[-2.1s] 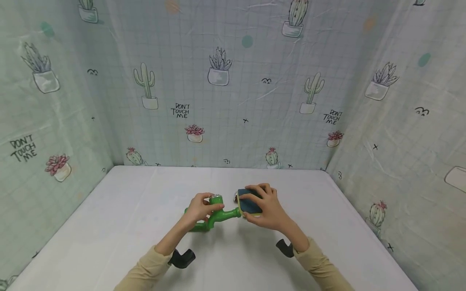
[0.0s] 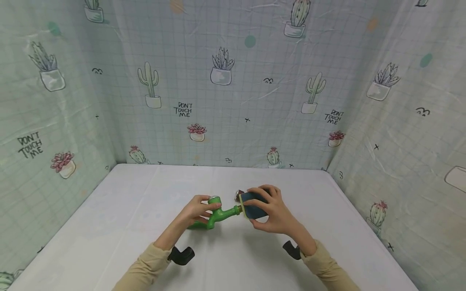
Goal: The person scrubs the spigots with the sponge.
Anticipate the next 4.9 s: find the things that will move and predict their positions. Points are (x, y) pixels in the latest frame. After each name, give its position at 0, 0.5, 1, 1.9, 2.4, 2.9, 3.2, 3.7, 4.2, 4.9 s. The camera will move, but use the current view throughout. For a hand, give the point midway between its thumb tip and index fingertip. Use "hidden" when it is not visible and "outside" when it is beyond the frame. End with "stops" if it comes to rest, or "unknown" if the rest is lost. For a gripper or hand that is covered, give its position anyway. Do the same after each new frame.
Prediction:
green spigot: (218, 213) (221, 210) (228, 203) (224, 203) (226, 206) (226, 203) (222, 198) (225, 207) (220, 203) (222, 207)
blue and yellow sponge: (253, 205) (258, 205) (253, 207) (251, 220) (256, 211) (261, 197) (254, 205) (257, 203) (254, 215) (252, 217)
right hand: (246, 215) (250, 211) (244, 213) (242, 227) (248, 217) (251, 198) (244, 210) (247, 207) (244, 221) (242, 223)

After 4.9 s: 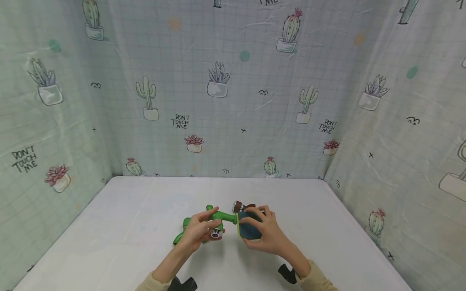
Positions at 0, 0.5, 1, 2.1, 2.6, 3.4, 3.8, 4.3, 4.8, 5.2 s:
blue and yellow sponge: (249, 226) (252, 221) (242, 224) (251, 221) (246, 211) (241, 227) (243, 212) (252, 213) (253, 214) (252, 219)
left hand: (218, 214) (215, 207) (221, 215) (215, 218) (219, 215) (214, 205) (220, 214) (221, 217) (221, 211) (221, 217)
right hand: (239, 232) (242, 227) (233, 229) (241, 225) (235, 215) (231, 233) (234, 216) (243, 217) (244, 218) (242, 223)

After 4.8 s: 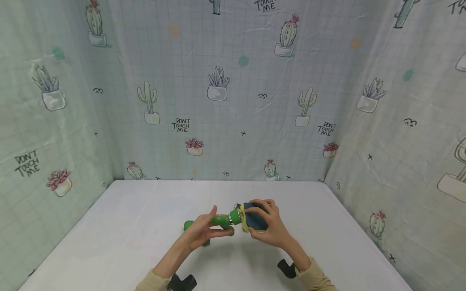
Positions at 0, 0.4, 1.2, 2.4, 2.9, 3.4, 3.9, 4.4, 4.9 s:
green spigot: (225, 221) (224, 224) (224, 226) (218, 221) (230, 227) (231, 230) (226, 222) (228, 224) (228, 226)
blue and yellow sponge: (254, 217) (253, 221) (245, 207) (250, 218) (245, 208) (240, 212) (252, 204) (242, 206) (240, 206)
left hand: (222, 214) (222, 220) (223, 216) (216, 213) (227, 221) (234, 226) (229, 222) stops
right hand: (245, 220) (243, 225) (235, 211) (242, 219) (236, 208) (229, 214) (242, 206) (233, 206) (233, 207)

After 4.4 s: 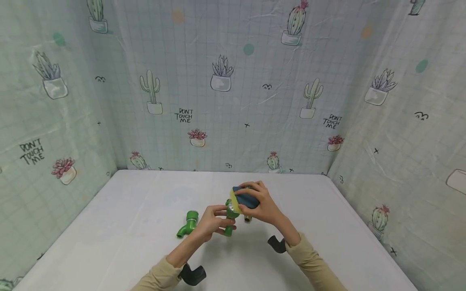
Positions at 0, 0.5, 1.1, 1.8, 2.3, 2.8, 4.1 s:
blue and yellow sponge: (245, 200) (243, 199) (242, 202) (243, 203) (247, 201) (246, 201) (253, 205)
left hand: (234, 216) (233, 214) (235, 219) (234, 221) (232, 222) (232, 222) (218, 212)
right hand: (236, 200) (235, 200) (233, 204) (233, 205) (237, 202) (237, 203) (242, 209)

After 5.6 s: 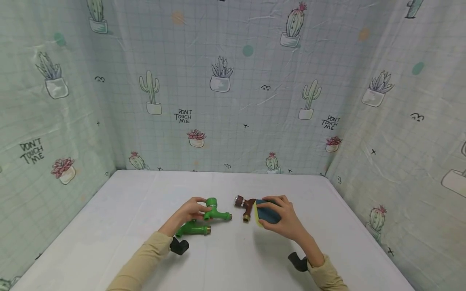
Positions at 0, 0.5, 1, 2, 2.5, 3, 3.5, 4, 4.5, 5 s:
brown spigot: (248, 206) (248, 206) (248, 206) (250, 208) (254, 206) (255, 207) (253, 204) (246, 203) (235, 214) (229, 217)
blue and yellow sponge: (267, 213) (265, 214) (264, 215) (291, 212) (293, 210) (292, 211) (284, 210) (261, 209) (252, 214) (247, 215)
left hand: (207, 206) (206, 209) (203, 204) (247, 194) (252, 202) (249, 209) (256, 198) (242, 205) (232, 203) (230, 204)
right hand: (257, 214) (255, 215) (254, 217) (282, 213) (283, 212) (282, 212) (274, 211) (252, 209) (241, 216) (235, 222)

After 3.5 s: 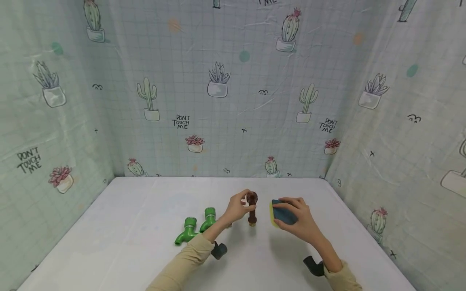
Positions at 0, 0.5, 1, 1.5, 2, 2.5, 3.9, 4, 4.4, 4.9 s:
brown spigot: (252, 208) (244, 208) (234, 219) (228, 222) (230, 218) (232, 222) (221, 220) (220, 221) (226, 220) (223, 223)
blue and yellow sponge: (283, 213) (260, 213) (251, 218) (246, 220) (247, 217) (250, 214) (236, 226) (236, 226) (254, 214) (240, 216)
left hand: (255, 202) (241, 209) (231, 208) (229, 208) (223, 205) (225, 210) (220, 208) stops
right hand: (273, 214) (251, 214) (240, 221) (234, 227) (236, 225) (239, 220) (228, 232) (227, 232) (244, 214) (231, 218)

